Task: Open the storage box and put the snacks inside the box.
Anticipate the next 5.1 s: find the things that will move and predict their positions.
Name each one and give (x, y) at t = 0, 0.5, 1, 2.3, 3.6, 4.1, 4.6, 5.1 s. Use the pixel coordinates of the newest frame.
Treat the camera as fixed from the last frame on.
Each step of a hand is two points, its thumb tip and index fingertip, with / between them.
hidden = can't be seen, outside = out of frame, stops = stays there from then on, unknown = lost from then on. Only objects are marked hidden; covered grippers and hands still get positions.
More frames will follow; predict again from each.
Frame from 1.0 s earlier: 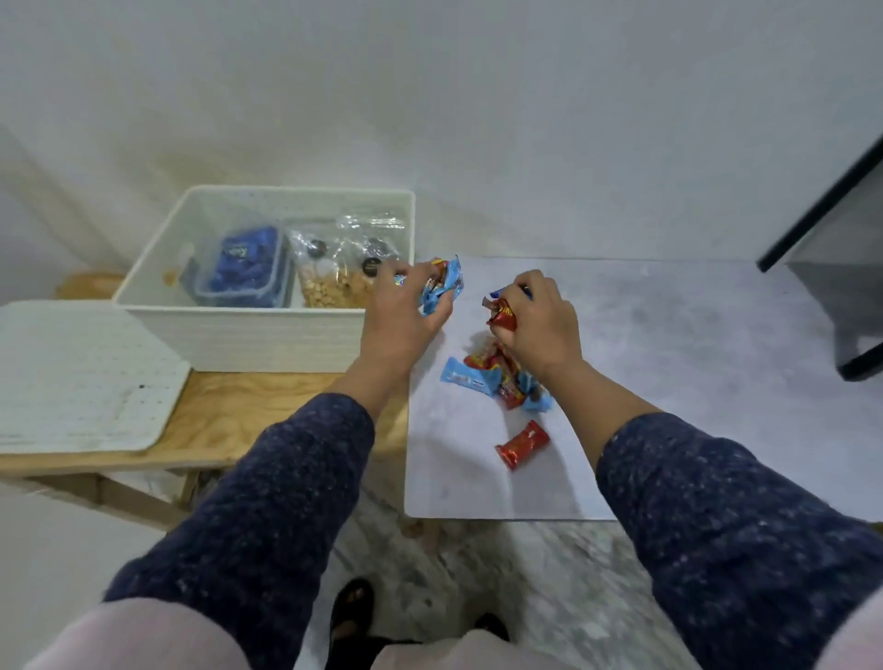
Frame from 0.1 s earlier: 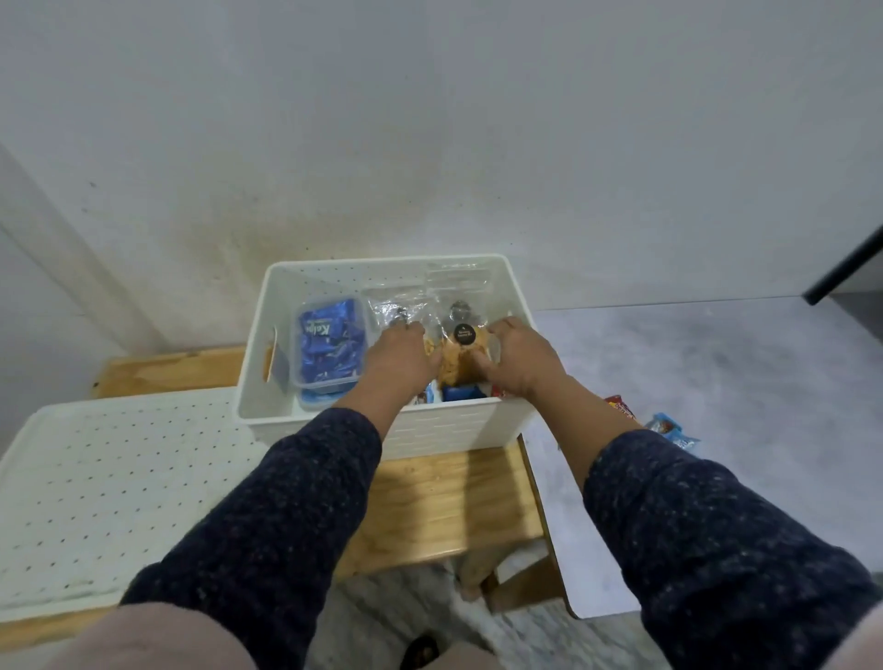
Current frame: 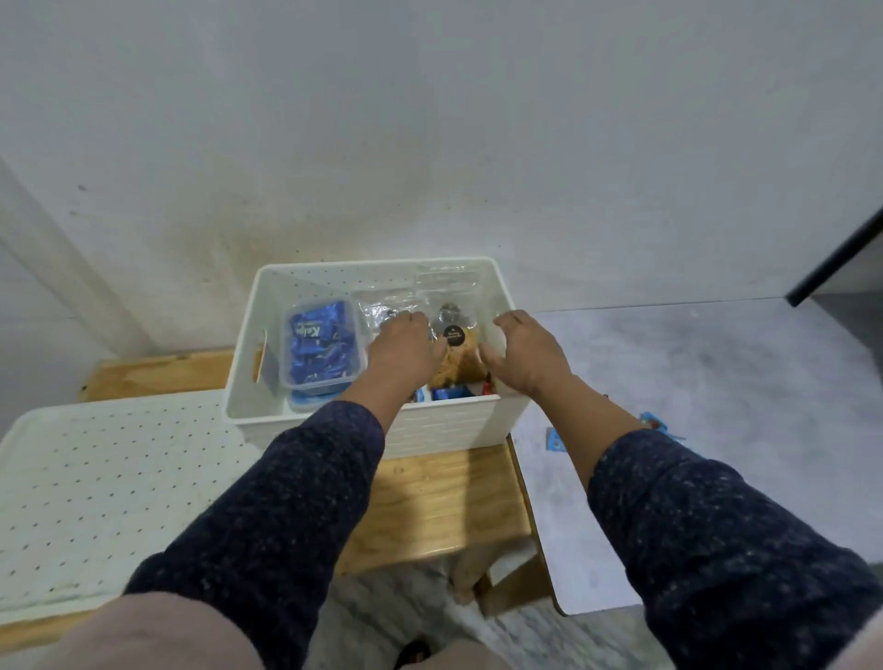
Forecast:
bunch of red, yellow and blue wrapped candies: (646, 423) (646, 423) (646, 423) (630, 404) (492, 314) (415, 399) (415, 399) hidden
left hand: (443, 335)/(420, 315) (580, 372)/(561, 342) (605, 494)/(580, 442) (604, 421)/(578, 403) (456, 332)/(439, 313) (414, 367)/(401, 339) (329, 396)/(307, 368) (185, 577)/(146, 558)
right hand: (482, 338)/(495, 315) (633, 399)/(644, 360) (644, 532)/(675, 456) (605, 420)/(607, 403) (473, 327)/(471, 305) (452, 362)/(455, 340) (416, 374)/(413, 350) (266, 516)/(254, 491)

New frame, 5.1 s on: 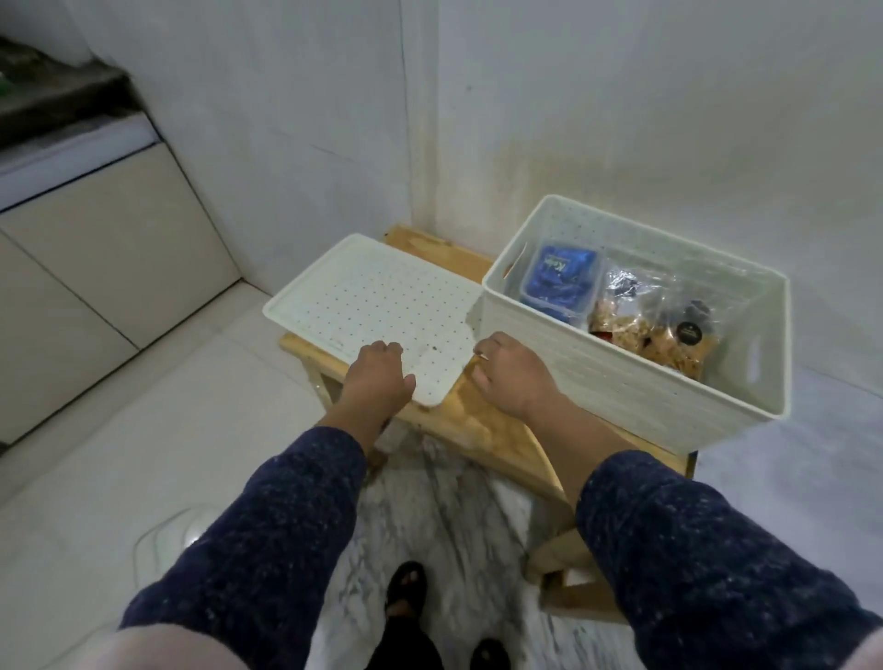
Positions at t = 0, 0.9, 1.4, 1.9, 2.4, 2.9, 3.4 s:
white perforated box lid: (385, 312) (367, 296) (342, 288) (424, 246) (640, 289) (654, 290) (646, 292)
left hand: (412, 370)/(395, 346) (361, 352)/(344, 329) (343, 329)/(305, 318) (442, 297)/(370, 279) (675, 349)/(579, 312) (708, 345)/(607, 312) (705, 345)/(605, 317)
right hand: (478, 364)/(475, 345) (405, 353)/(433, 336) (366, 332)/(404, 277) (472, 319)/(518, 252) (707, 377)/(753, 319) (735, 366)/(768, 314) (729, 364)/(754, 326)

